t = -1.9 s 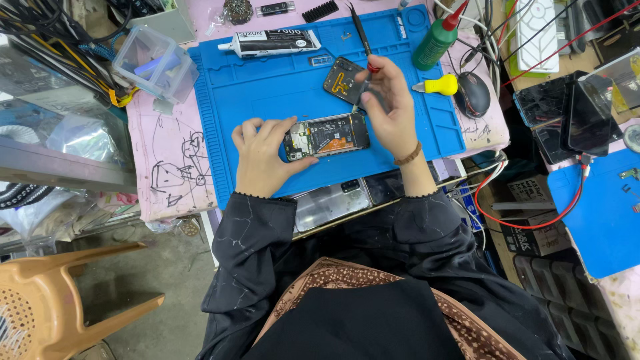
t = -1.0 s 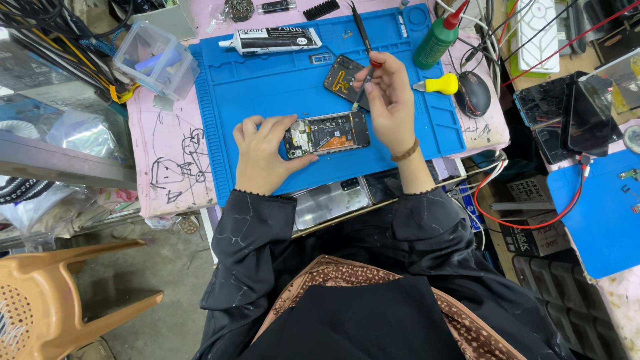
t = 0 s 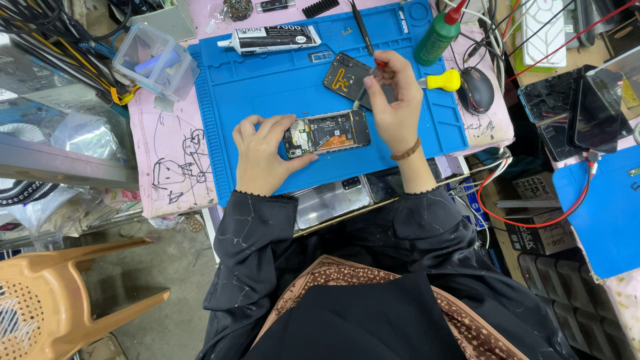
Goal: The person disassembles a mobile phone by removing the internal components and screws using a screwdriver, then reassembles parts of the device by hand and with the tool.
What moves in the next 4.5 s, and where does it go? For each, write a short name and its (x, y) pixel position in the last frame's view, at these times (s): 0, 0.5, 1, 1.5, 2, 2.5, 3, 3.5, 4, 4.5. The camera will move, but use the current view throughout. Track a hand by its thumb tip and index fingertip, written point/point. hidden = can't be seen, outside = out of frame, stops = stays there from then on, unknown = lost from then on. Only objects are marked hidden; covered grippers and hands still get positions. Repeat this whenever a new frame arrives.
red-capped precision screwdriver: (368, 84) (370, 83) (373, 83) (374, 84) (363, 92) (364, 85) (382, 81) (381, 86) (391, 83) (325, 103)
left hand: (313, 159)/(293, 119) (313, 160)/(293, 120) (309, 147)/(293, 121) (309, 146)/(292, 121) (309, 145)/(292, 120) (307, 145)/(292, 122) (307, 146)/(293, 122) (299, 138)/(293, 122) (300, 139)/(294, 123) (293, 134)/(291, 129)
right hand: (368, 80)/(378, 53) (369, 82)/(384, 50) (371, 82)/(389, 51) (372, 82)/(391, 52) (353, 92)/(360, 63) (362, 94)/(369, 56) (381, 82)/(406, 48) (377, 88)/(406, 55) (390, 83)/(420, 45) (326, 105)/(350, 72)

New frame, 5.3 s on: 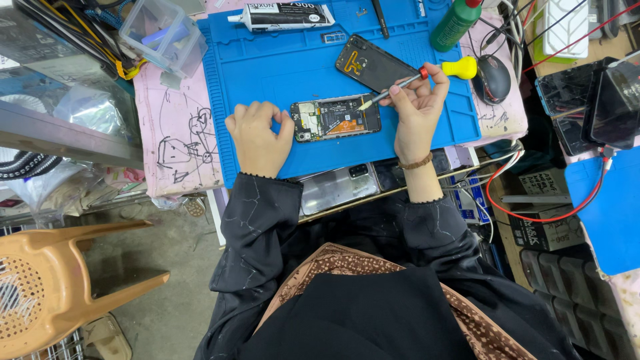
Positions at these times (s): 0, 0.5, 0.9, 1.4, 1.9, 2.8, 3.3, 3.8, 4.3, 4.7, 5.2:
red-capped precision screwdriver: (394, 89) (396, 90) (396, 92) (397, 92) (426, 83) (399, 121) (392, 118) (388, 108) (388, 106) (385, 104) (381, 101)
left hand: (286, 113)/(279, 125) (298, 114)/(290, 110) (320, 149)/(292, 84) (318, 150)/(296, 97) (319, 147)/(298, 101) (317, 148)/(300, 102) (318, 150)/(305, 103) stops
right hand: (394, 88)/(426, 64) (396, 89)/(427, 64) (395, 91)/(426, 66) (396, 91)/(428, 65) (434, 78)/(456, 54) (386, 125)/(389, 122) (371, 121)/(385, 121) (369, 115)/(383, 113) (370, 114)/(385, 111) (368, 113)/(383, 103) (365, 108)/(378, 98)

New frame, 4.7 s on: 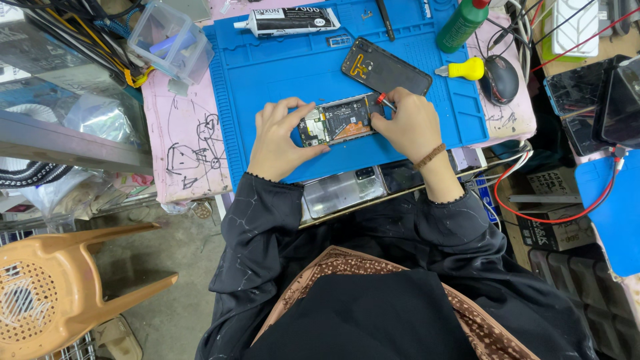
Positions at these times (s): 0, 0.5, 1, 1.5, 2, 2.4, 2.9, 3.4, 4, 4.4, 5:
opened smartphone with exposed battery: (341, 121) (339, 120) (341, 119) (343, 117) (346, 96) (338, 78) (330, 84) (325, 89) (329, 95) (327, 98) (324, 93)
red-capped precision screwdriver: (391, 106) (387, 103) (397, 110) (398, 103) (408, 102) (399, 117) (411, 135) (401, 190) (377, 173) (390, 159) (381, 161)
small black phone speaker cover: (376, 110) (374, 107) (377, 108) (380, 109) (389, 99) (379, 102) (362, 128) (368, 154) (359, 135) stops
left hand: (326, 152)/(314, 107) (322, 153)/(314, 105) (324, 152)/(316, 105) (322, 147)/(315, 99) (322, 126)/(280, 77) (350, 109)/(331, 76) (322, 108)/(321, 76) (329, 135)/(329, 103) (325, 113)/(334, 95) (332, 114)/(333, 93) (332, 117)/(335, 98)
right hand: (374, 115)/(389, 105) (371, 111)/(384, 100) (380, 103)/(389, 101) (377, 113)/(381, 111) (390, 92)/(388, 94) (387, 94)/(392, 106) (395, 127)/(395, 114) (376, 161)/(386, 155) (358, 151)/(362, 140) (356, 153)/(353, 135) (352, 149)/(349, 132)

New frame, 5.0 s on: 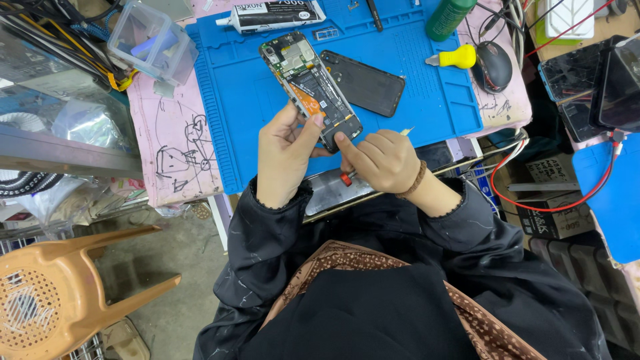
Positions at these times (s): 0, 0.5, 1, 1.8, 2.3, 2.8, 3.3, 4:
opened smartphone with exposed battery: (311, 92) (312, 81) (333, 87) (305, 87) (313, 122) (318, 137) (314, 117) (320, 122)
red-capped precision screwdriver: (372, 160) (369, 121) (366, 119) (393, 132) (384, 145) (377, 137) stops
left hand: (319, 117)/(323, 97) (327, 124)/(326, 101) (335, 132)/(337, 114) (313, 127)/(317, 111) (322, 131)/(325, 116) (327, 133)/(329, 124) stops
right hand: (343, 148)/(338, 132) (357, 123)/(354, 106) (350, 122)/(348, 113) (370, 121)/(361, 114) (375, 116)/(368, 113) (371, 120)/(369, 117) (372, 109)/(361, 104) (372, 110)/(365, 105)

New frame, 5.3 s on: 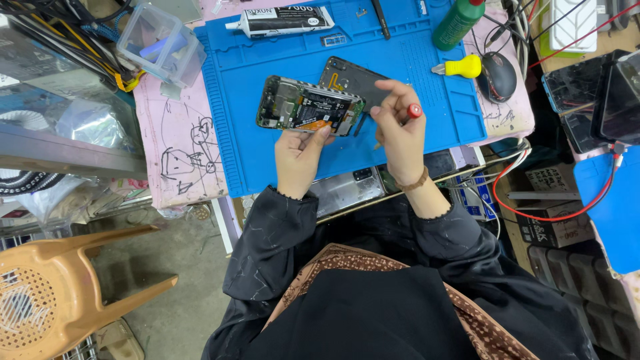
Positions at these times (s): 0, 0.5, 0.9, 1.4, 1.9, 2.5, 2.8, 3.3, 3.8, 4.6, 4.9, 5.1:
opened smartphone with exposed battery: (311, 107) (295, 100) (297, 110) (311, 117) (313, 118) (312, 119) (313, 122) (313, 124) (317, 123) stops
red-capped precision screwdriver: (402, 122) (413, 102) (383, 131) (394, 117) (397, 116) (373, 125) (367, 111) (374, 106) (377, 111) (364, 109) (364, 97) (363, 96)
black phone back cover with orange flex cable: (364, 88) (364, 88) (364, 88) (364, 88) (363, 79) (358, 75) stops
small black phone speaker cover: (360, 124) (360, 124) (366, 130) (382, 96) (387, 83) (382, 77) stops
left hand: (324, 130)/(324, 126) (312, 117)/(310, 110) (313, 119)/(314, 121) (329, 148)/(322, 124) (303, 143)/(304, 118) (302, 145)/(265, 95) (302, 148)/(263, 92) (303, 149)/(264, 96) (304, 148)/(273, 103) (301, 149)/(278, 110) (301, 148)/(276, 106) (301, 147)/(275, 105)
right hand: (374, 109)/(378, 88) (390, 100)/(390, 87) (364, 141)/(364, 124) (382, 120)/(382, 103) (391, 115)/(388, 105) (362, 123)/(358, 112) (361, 111)/(355, 104) (358, 113)/(351, 107) (361, 119)/(352, 106) (360, 113)/(354, 105) (352, 110)/(351, 97) (353, 109)/(356, 97)

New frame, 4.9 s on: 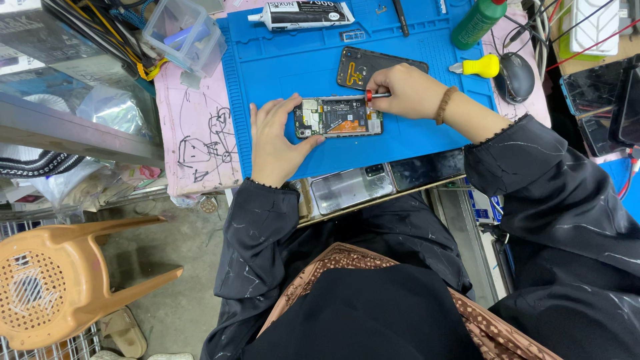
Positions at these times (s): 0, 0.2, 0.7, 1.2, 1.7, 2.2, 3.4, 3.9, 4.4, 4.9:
red-capped precision screwdriver: (384, 95) (382, 95) (377, 93) (376, 95) (335, 99) (329, 96) (334, 103) (336, 110) stops
right hand: (372, 108)/(371, 95) (372, 107)/(375, 95) (370, 107)/(371, 96) (370, 108)/(377, 102) (321, 112)/(328, 107) (326, 105)/(320, 100) (323, 116)/(323, 107) (324, 125)/(324, 111) (326, 130)/(325, 114) (320, 132)/(320, 115)

